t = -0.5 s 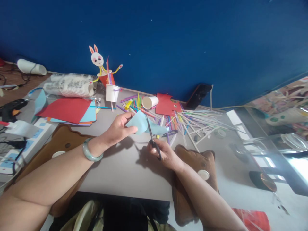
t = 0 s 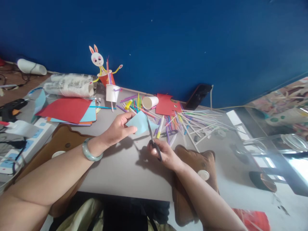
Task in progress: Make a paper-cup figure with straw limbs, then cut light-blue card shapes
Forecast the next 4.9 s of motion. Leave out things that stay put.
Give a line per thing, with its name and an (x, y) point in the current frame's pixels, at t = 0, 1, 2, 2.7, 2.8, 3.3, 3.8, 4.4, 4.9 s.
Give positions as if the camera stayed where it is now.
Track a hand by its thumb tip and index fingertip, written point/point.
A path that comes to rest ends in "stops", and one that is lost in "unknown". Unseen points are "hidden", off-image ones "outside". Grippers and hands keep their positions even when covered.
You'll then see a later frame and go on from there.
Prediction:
left hand: (137, 129)/(138, 125) (136, 129)/(138, 126) (140, 121)/(140, 120) (143, 125)/(143, 122) (143, 124)/(142, 122) (142, 124)/(141, 122) (141, 123)/(140, 121) stops

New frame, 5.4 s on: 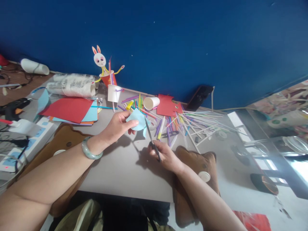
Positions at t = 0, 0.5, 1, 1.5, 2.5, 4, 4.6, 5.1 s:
round light-blue card piece: (138, 119) (138, 122) (138, 122) (137, 120) (137, 119) (138, 121) (140, 126) (140, 126)
light-blue card offcut: hidden hidden (143, 138) (142, 137) (140, 131) (141, 133) hidden hidden
left hand: (139, 122)/(138, 124) (142, 124)/(139, 125) (142, 126)/(138, 129) (140, 124)/(137, 126) (139, 122)/(138, 123) (140, 123)/(140, 124) (143, 128)/(142, 130) (143, 128)/(142, 130)

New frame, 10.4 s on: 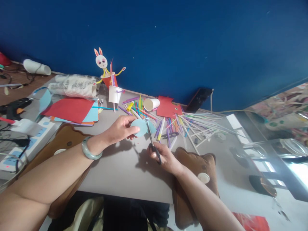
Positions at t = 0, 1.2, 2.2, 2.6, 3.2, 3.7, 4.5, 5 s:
black-handled scissors: (152, 142) (152, 142) (171, 133) (155, 139) (151, 140) (150, 140) (185, 135) (153, 136)
round light-blue card piece: (140, 127) (138, 125) (138, 123) (140, 130) (138, 132) (138, 132) (139, 136) (135, 137)
left hand: (141, 129)/(141, 130) (139, 127)/(140, 127) (139, 126)/(137, 127) (139, 131)/(137, 133) (138, 130)/(136, 132) (139, 132)/(137, 134) (137, 137)/(136, 139) (133, 138)/(134, 135)
right hand: (150, 153)/(152, 156) (150, 153)/(152, 156) (162, 139)/(163, 145) (148, 145)/(157, 148) (147, 149)/(156, 153) (145, 150)/(156, 153) (175, 137)/(171, 146) (155, 140)/(160, 143)

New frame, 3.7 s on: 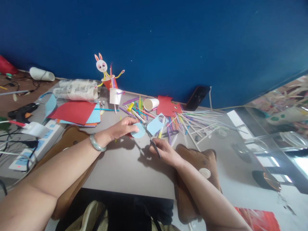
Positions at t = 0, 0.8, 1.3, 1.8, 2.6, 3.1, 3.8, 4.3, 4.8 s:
black-handled scissors: (151, 138) (184, 131) (154, 135) (149, 132) (172, 126) (196, 125) (200, 124) (187, 123) (172, 128)
round light-blue card piece: (139, 130) (140, 135) (137, 137) (137, 138) (136, 136) (137, 136) (136, 136) (137, 135) hidden
light-blue card offcut: (155, 126) (155, 126) (155, 126) (155, 126) (166, 123) (175, 121) (180, 118) (163, 128) (151, 135)
left hand: (139, 130)/(138, 133) (138, 136)/(138, 138) (134, 137)/(136, 134) stops
right hand: (146, 147)/(157, 151) (174, 134)/(171, 142) (156, 138)/(160, 141) (152, 136)/(153, 131) (168, 127)/(170, 129) (179, 124)/(185, 129) (186, 123)/(192, 127) (171, 127)/(177, 130) (162, 132)/(168, 132)

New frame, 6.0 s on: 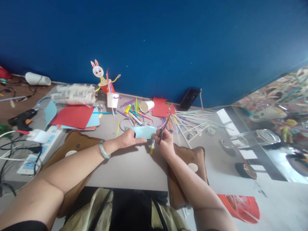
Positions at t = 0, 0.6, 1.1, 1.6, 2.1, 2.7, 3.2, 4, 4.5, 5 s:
black-handled scissors: (162, 130) (154, 132) (149, 134) stops
light-blue card offcut: (144, 132) (134, 115) (139, 120) (140, 123) (141, 122) (142, 122) (142, 122) (141, 121) stops
left hand: (147, 140)/(145, 140) (136, 117)/(137, 124) (141, 122)/(142, 129) (143, 125)/(144, 130) (143, 127)/(144, 132) (145, 127)/(145, 133) (144, 126)/(144, 133) (141, 124)/(140, 127) (140, 122)/(137, 126) (139, 122)/(136, 124)
right hand: (152, 135)/(158, 135) (146, 140)/(151, 140) (142, 143)/(148, 144) (145, 141)/(149, 144) stops

